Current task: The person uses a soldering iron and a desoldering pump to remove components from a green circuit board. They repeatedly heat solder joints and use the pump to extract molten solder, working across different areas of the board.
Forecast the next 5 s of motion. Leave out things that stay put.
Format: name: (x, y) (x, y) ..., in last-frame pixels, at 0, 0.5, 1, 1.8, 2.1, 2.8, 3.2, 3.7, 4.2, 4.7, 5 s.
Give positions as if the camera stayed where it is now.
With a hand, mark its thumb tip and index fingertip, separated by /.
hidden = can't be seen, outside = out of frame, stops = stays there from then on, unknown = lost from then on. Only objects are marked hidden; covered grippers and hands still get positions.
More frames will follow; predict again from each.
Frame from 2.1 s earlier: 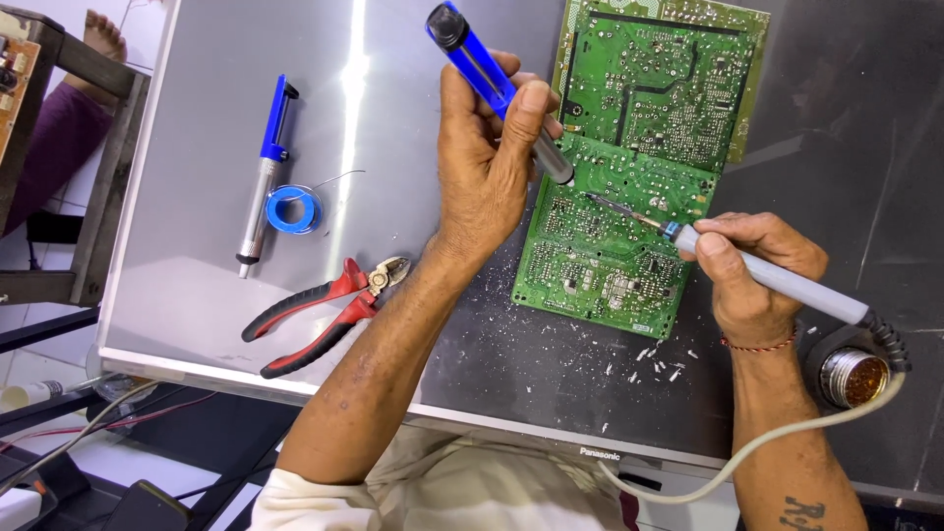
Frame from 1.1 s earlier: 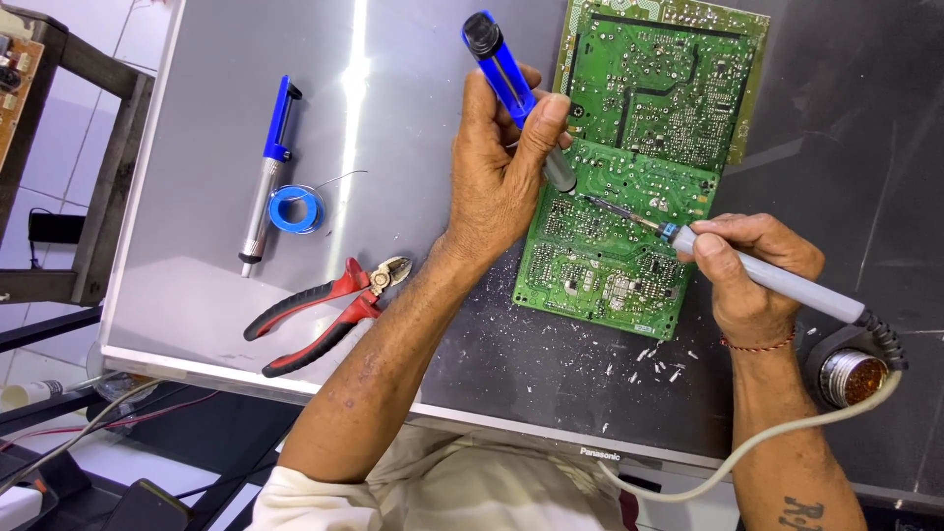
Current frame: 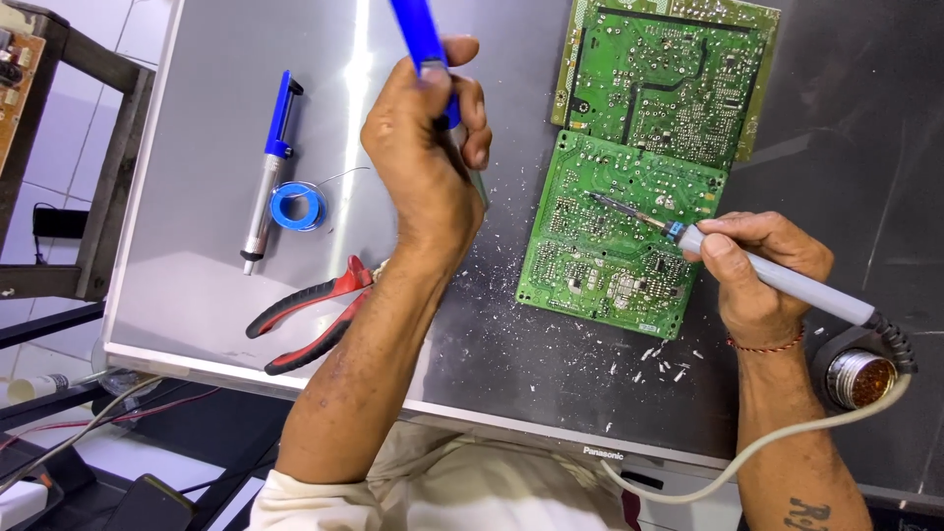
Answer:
blue and silver desoldering pump: (445, 100) (496, 87) (528, 101) (538, 112) (488, 92) (527, 109) (528, 108) (529, 108) (524, 105) (503, 82) (492, 89)
left hand: (435, 69)/(470, 53) (521, 75)/(498, 56) (566, 104)/(540, 66) (570, 106)/(547, 82) (501, 69)/(482, 53) (567, 103)/(537, 83) (570, 104)/(541, 82) (569, 106)/(541, 81) (556, 98)/(532, 72) outside/(517, 97) (456, 31)/(518, 84)

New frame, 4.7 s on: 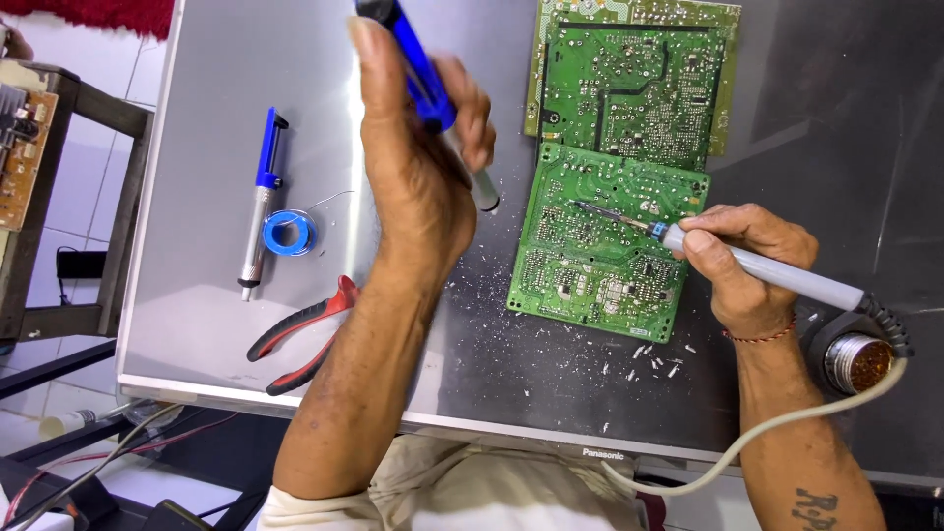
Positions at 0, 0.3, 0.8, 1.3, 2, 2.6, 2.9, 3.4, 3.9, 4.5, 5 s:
blue and silver desoldering pump: (437, 109) (437, 114) (449, 86) (499, 120) (514, 130) (475, 143) (507, 182) (499, 189) (485, 168) (496, 169) (494, 173)
grey soldering iron: (727, 255) (728, 256) (729, 254) (728, 254) (728, 252) (794, 232) (798, 223) (806, 222) (789, 221) (787, 223) (788, 215)
small green circuit board: (608, 242) (608, 242) (608, 242) (608, 242) (608, 242) (608, 242) (610, 244) (600, 228) (597, 192) stops
left hand: (362, 40)/(457, 120) (396, 66)/(462, 107) (465, 70)/(459, 56) (527, 121)/(508, 89) (541, 124)/(529, 105) (514, 111)/(489, 108) (558, 177)/(525, 161) (540, 175)/(529, 157) (525, 139)/(512, 140) (548, 139)/(515, 147) (535, 131)/(513, 157)
right hand: (690, 230)/(687, 226) (688, 230)/(685, 225) (691, 229)/(686, 221) (692, 228)/(689, 221) (693, 227)/(688, 219) (784, 216)/(778, 221) (781, 206)/(769, 199) (791, 201)/(774, 195) (781, 202)/(764, 195) (779, 207)/(759, 201) (777, 196)/(768, 199)

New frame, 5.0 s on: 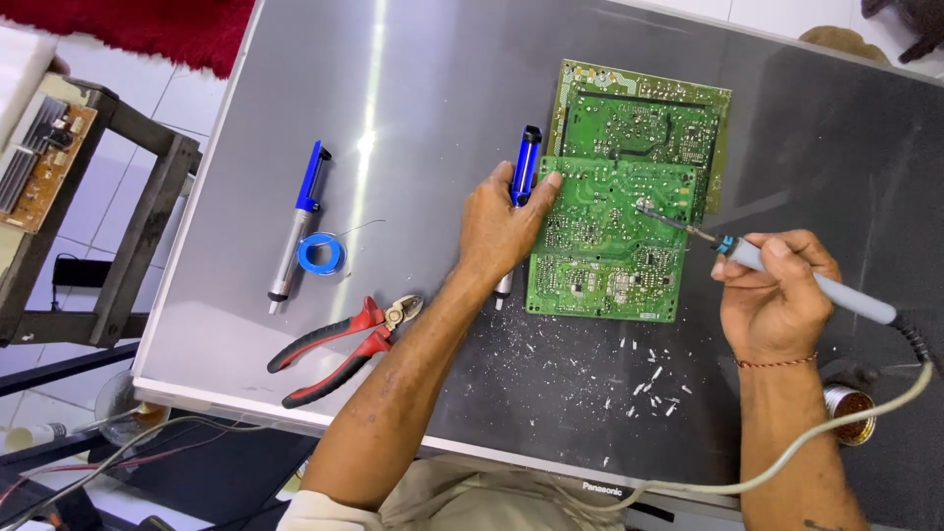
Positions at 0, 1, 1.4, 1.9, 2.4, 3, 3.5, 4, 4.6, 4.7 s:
blue and silver desoldering pump: (516, 212) (498, 180) (604, 444) (542, 511) (401, 462) (481, 326) (482, 253) (540, 183) (585, 182) (582, 174)
grey soldering iron: (777, 267) (938, 228) outside outside outside (859, 266) (841, 250) (831, 273) (843, 280) (833, 285)
left hand: (556, 178)/(533, 200) (534, 159)/(522, 159) (651, 445)/(664, 423) outside (443, 471)/(421, 464) (506, 326)/(490, 331) (491, 218)/(492, 219) (537, 134)/(539, 146) (599, 168)/(566, 149) (600, 162)/(566, 139)
right hand: (768, 250)/(760, 252) outside/(941, 251) unknown

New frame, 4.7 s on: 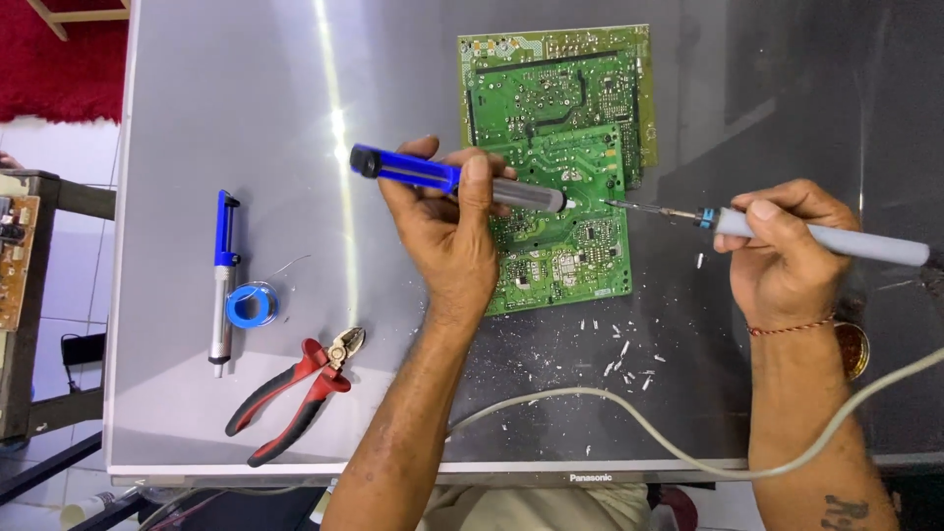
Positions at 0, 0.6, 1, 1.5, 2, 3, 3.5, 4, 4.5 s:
blue and silver desoldering pump: (462, 180) (428, 206) (454, 206) (458, 177) (479, 186) stops
grey soldering iron: (776, 229) (781, 235) (772, 240) (765, 248) (750, 249) stops
left hand: (475, 164)/(436, 146) (318, 173)/(444, 212) (431, 176)/(446, 123) (453, 163)/(443, 150) (496, 181)/(474, 157) (498, 182)/(476, 161) stops
right hand: (755, 209)/(742, 206) (766, 218)/(756, 217) (755, 218)/(743, 215) (740, 227)/(736, 222) (720, 225)/(725, 227) stops

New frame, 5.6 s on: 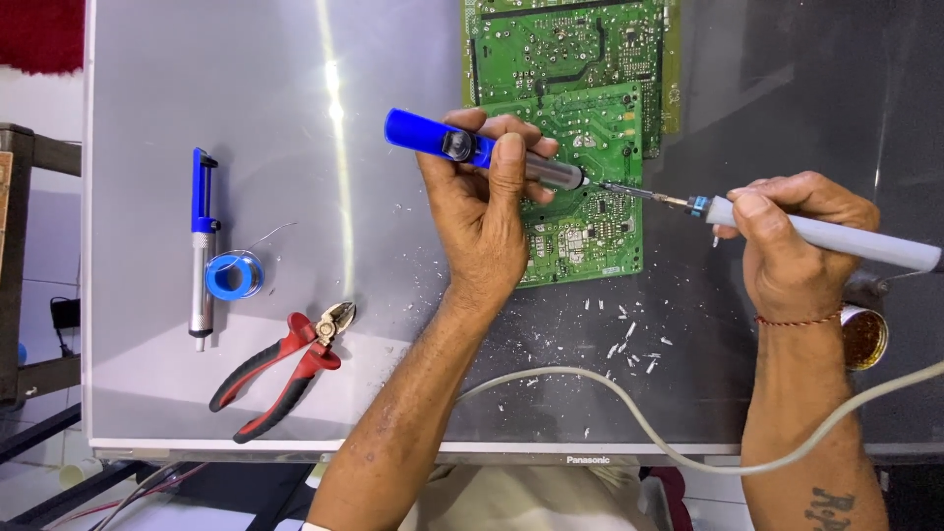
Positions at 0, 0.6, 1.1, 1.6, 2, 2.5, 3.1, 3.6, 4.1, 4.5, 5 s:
blue and silver desoldering pump: (487, 152) (486, 151) (486, 151) (497, 158) (535, 185) (396, 143) (426, 187) (387, 189) (466, 116) (429, 132) (463, 144)
grey soldering iron: (771, 223) (771, 224) (774, 225) (775, 225) (795, 227) (822, 213) (814, 214) (795, 220) (766, 240) (760, 246) (733, 247)
small green circuit board: (561, 189) (561, 189) (561, 189) (556, 191) (567, 192) (568, 211) (560, 214) (514, 240) stops
left hand: (505, 144)/(486, 121) (505, 143)/(485, 124) (505, 144)/(483, 122) (516, 152)/(493, 129) (564, 187)/(537, 163) (430, 98)/(406, 106) (476, 178)/(449, 162) (439, 173)/(414, 166) (483, 97)/(470, 57) (451, 117)/(433, 81) (496, 134)/(479, 112)
right hand: (745, 196)/(747, 200) (743, 197)/(745, 201) (744, 196)/(747, 204) (744, 195)/(746, 201) (769, 197)/(772, 203) (815, 193)/(805, 199) (804, 189)/(789, 193) (782, 198)/(778, 199) (738, 216)/(736, 210) (728, 224)/(731, 219) (703, 223)/(708, 224)

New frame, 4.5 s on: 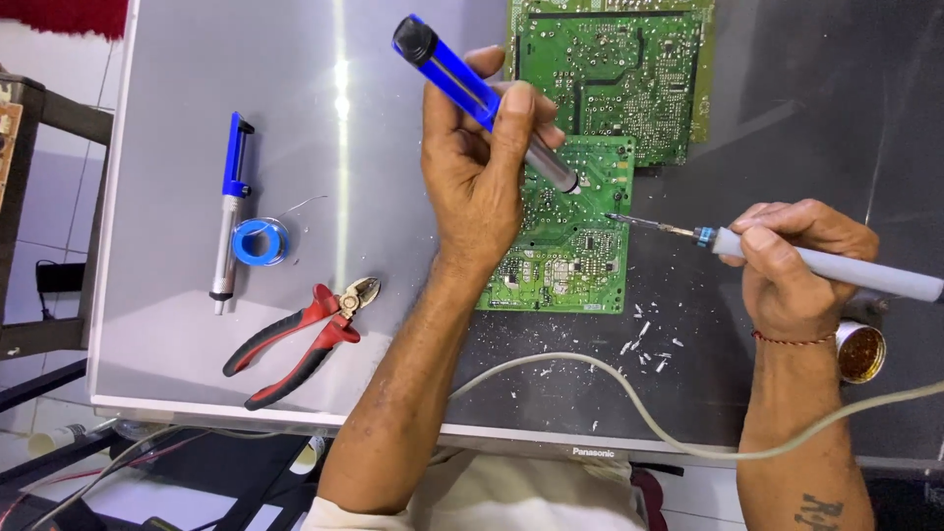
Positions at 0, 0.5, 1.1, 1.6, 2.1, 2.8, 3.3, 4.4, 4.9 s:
blue and silver desoldering pump: (491, 109) (519, 126) (520, 129) (474, 114) (468, 145) (513, 116) (525, 122) (532, 130) (501, 124)
grey soldering iron: (779, 254) (753, 253) (751, 252) (752, 251) (752, 251) (752, 251) (753, 252) (764, 252) (745, 251)
left hand: (517, 96)/(501, 61) (555, 117)/(538, 96) (556, 120)/(538, 101) (478, 93)/(491, 69) (447, 110)/(491, 70) (539, 119)/(520, 85) (559, 125)/(536, 91) (554, 124)/(539, 98) (529, 115)/(509, 94)
right hand: (750, 231)/(752, 227) (726, 229)/(730, 230) (724, 230)/(728, 231) (723, 228)/(728, 226) (724, 232)/(726, 226) (725, 229)/(728, 227) (726, 230)/(730, 229) (740, 231)/(743, 231) (719, 232)/(720, 229)

